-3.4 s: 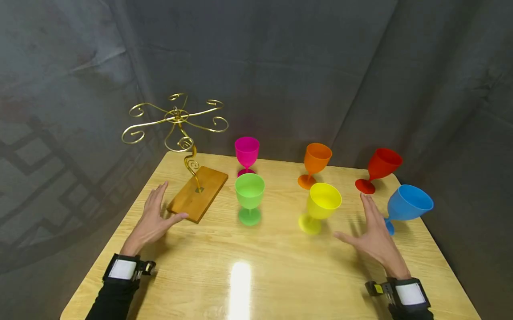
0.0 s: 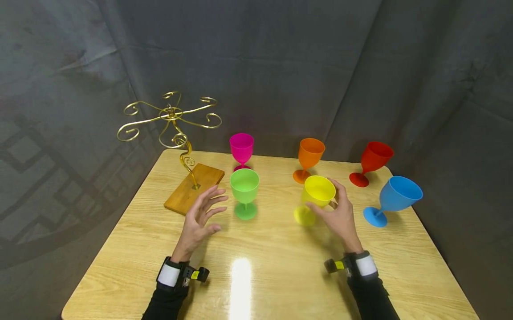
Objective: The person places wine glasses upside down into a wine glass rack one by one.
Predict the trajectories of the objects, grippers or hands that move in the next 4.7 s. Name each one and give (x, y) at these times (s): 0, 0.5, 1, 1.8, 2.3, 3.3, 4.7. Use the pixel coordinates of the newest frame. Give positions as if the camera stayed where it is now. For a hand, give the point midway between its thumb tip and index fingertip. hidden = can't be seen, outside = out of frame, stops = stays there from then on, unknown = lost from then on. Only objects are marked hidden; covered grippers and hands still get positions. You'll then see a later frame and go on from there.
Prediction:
yellow plastic wine glass: (315, 198) (319, 195) (317, 193) (310, 195) (304, 193) (298, 191) (276, 200)
left hand: (218, 206) (221, 206) (226, 206) (244, 206) (256, 207) (259, 209) (248, 194)
right hand: (324, 191) (329, 188) (331, 187) (329, 187) (328, 184) (324, 182) (314, 195)

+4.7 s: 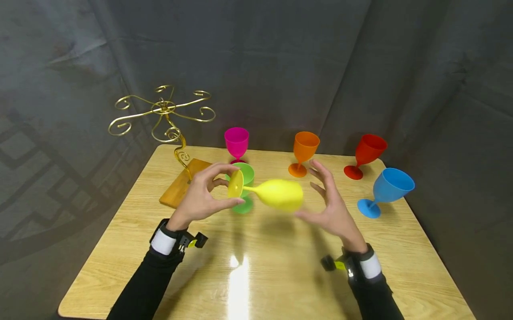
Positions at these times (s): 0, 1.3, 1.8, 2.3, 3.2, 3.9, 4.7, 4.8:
yellow plastic wine glass: (271, 193) (276, 200) (277, 199) (284, 191) (270, 192) (264, 191) (226, 178) (220, 178)
left hand: (243, 187) (264, 192) (267, 183) (261, 182) (282, 195) (278, 194) (240, 179) (234, 178)
right hand: (308, 187) (282, 205) (282, 206) (285, 197) (276, 202) (270, 202) (292, 197) (294, 197)

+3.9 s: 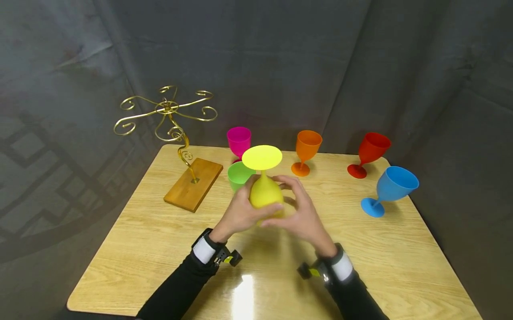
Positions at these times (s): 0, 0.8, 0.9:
yellow plastic wine glass: (265, 188) (227, 176) (222, 176)
left hand: (279, 192) (241, 177) (235, 176)
right hand: (271, 200) (293, 194) (295, 195)

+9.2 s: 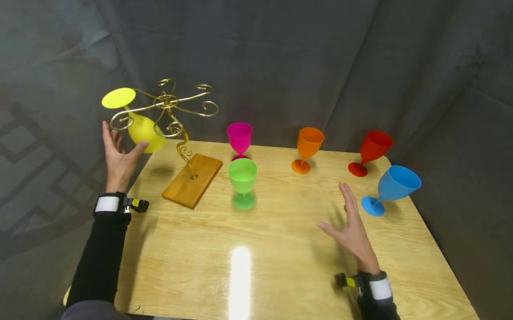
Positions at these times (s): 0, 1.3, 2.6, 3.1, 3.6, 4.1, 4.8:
green plastic wine glass: (243, 182) (243, 182) (243, 182) (241, 180) (239, 178) (248, 184) (254, 188)
left hand: (123, 131) (183, 172) (248, 172) (245, 170) (232, 165) (230, 171) (236, 177)
right hand: (335, 206) (332, 207) (320, 211) (320, 210) (320, 207) (306, 205) (291, 203)

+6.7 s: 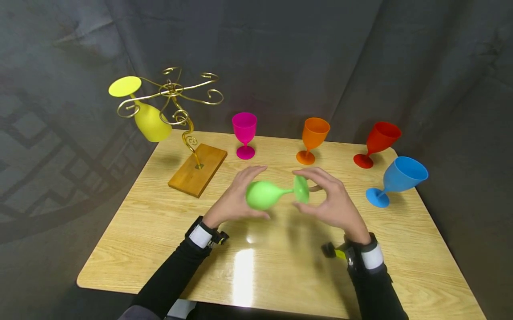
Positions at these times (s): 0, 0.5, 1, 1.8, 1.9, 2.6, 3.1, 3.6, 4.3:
green plastic wine glass: (271, 193) (273, 195) (265, 185) (260, 176) (262, 176) (269, 176) (276, 175) (282, 174) (288, 172)
left hand: (270, 193) (274, 202) (271, 193) (267, 176) (269, 176) (271, 177) (261, 174) stops
right hand: (297, 190) (297, 188) (308, 173) (279, 187) (274, 188) (270, 185) (275, 183) (283, 181) (288, 177)

